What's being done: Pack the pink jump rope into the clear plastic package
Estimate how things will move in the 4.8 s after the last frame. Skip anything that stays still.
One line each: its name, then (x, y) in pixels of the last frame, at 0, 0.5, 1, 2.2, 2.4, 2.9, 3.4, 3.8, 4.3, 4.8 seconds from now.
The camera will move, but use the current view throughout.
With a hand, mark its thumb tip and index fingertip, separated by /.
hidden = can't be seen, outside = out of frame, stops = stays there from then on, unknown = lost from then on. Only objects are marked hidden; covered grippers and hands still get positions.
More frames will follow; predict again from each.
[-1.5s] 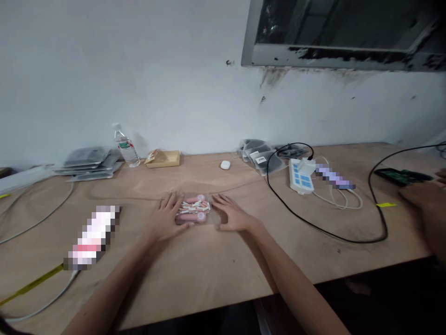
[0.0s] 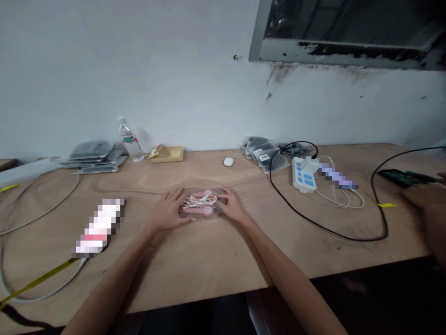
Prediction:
pink jump rope: (199, 203) (214, 198) (211, 200) (223, 198) (217, 200) (197, 207) (201, 207) stops
clear plastic package: (199, 204) (197, 202) (196, 201) (184, 179) (188, 180) stops
left hand: (194, 219)/(192, 194) (190, 218)/(187, 192) (189, 218)/(187, 192) (182, 198)/(180, 187) (189, 199)/(184, 187) (197, 212)/(199, 196) (196, 212)/(197, 198) (200, 221)/(198, 197) (198, 219)/(198, 198) (197, 218)/(198, 198)
right hand: (214, 201)/(212, 198) (228, 201)/(224, 184) (215, 209)/(214, 188) (229, 209)/(223, 193) (224, 212)/(216, 194) (199, 214)/(191, 200) (208, 206)/(205, 192) (206, 212)/(204, 192) (210, 215)/(207, 195) (211, 213)/(206, 195)

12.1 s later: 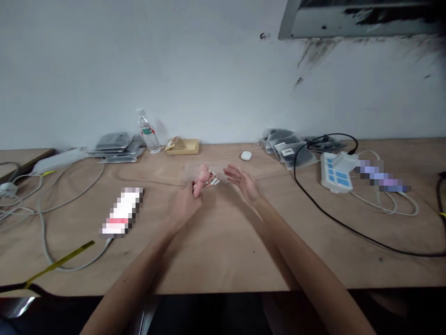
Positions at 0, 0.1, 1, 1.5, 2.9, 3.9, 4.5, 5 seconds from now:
pink jump rope: hidden (207, 185) (213, 208) (222, 203) (230, 203) (230, 202) (224, 197) (229, 198)
clear plastic package: (201, 173) (201, 173) (201, 173) (201, 173) (201, 180) (198, 196) stops
right hand: (237, 167)/(227, 167) (238, 177)/(230, 174) (224, 214)/(221, 189) (229, 208)/(227, 190) (235, 217)/(230, 194) (234, 214)/(230, 187) (234, 198)/(231, 183) (243, 206)/(238, 186)

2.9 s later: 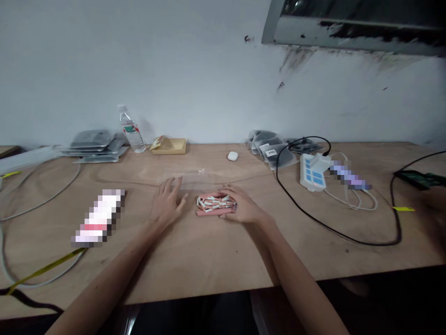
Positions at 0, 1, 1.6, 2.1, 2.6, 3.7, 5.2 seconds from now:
pink jump rope: (216, 204) (216, 203) (211, 198) (215, 198) (205, 196) (205, 195) (198, 197)
clear plastic package: (187, 181) (184, 197) (187, 199) (185, 198) (190, 196) (195, 195) (195, 198)
left hand: (186, 195)/(181, 177) (178, 198)/(182, 187) (199, 211)/(199, 192) (195, 210)/(196, 191) (194, 207)/(194, 190) (194, 209)/(196, 191) (201, 210)/(202, 192)
right hand: (221, 217)/(216, 194) (220, 214)/(217, 188) (221, 198)/(218, 183) (229, 206)/(224, 186) (218, 199)/(214, 183) (219, 206)/(219, 184) (217, 202)/(212, 192)

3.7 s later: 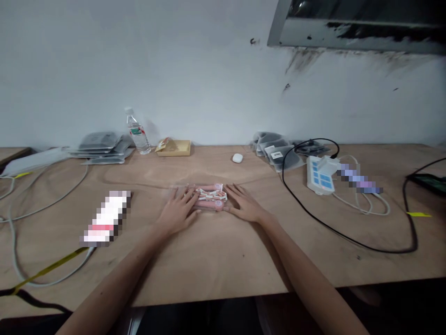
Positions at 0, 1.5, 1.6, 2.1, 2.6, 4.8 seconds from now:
pink jump rope: (209, 197) (203, 199) (203, 199) (200, 197) (197, 193) (204, 204)
left hand: (199, 211)/(200, 193) (206, 212)/(207, 194) (206, 212)/(206, 191) (205, 212)/(204, 188) (200, 206)/(197, 184) unknown
right hand: (223, 209)/(223, 186) (221, 204)/(216, 194) (220, 205)/(216, 195) (220, 197)/(217, 188) (221, 191)/(213, 190) (223, 198)/(215, 188)

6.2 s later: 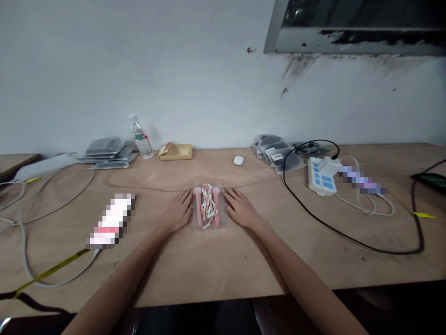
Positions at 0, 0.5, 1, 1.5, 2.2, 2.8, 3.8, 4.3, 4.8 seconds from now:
pink jump rope: (207, 207) (207, 207) (207, 207) (209, 205) (203, 199) (205, 200) stops
left hand: (191, 206)/(194, 194) (192, 202)/(194, 194) (198, 207)/(197, 195) (199, 201)/(202, 194) (195, 218)/(198, 192) (199, 216)/(202, 194) (201, 212)/(203, 191) (199, 215)/(201, 195) (201, 218)/(203, 194)
right hand: (226, 205)/(222, 193) (226, 204)/(223, 191) (226, 200)/(226, 187) (229, 199)/(228, 192) (227, 202)/(223, 196) (218, 212)/(220, 189) (219, 213)/(221, 192) (229, 208)/(228, 189) (223, 207)/(218, 192)

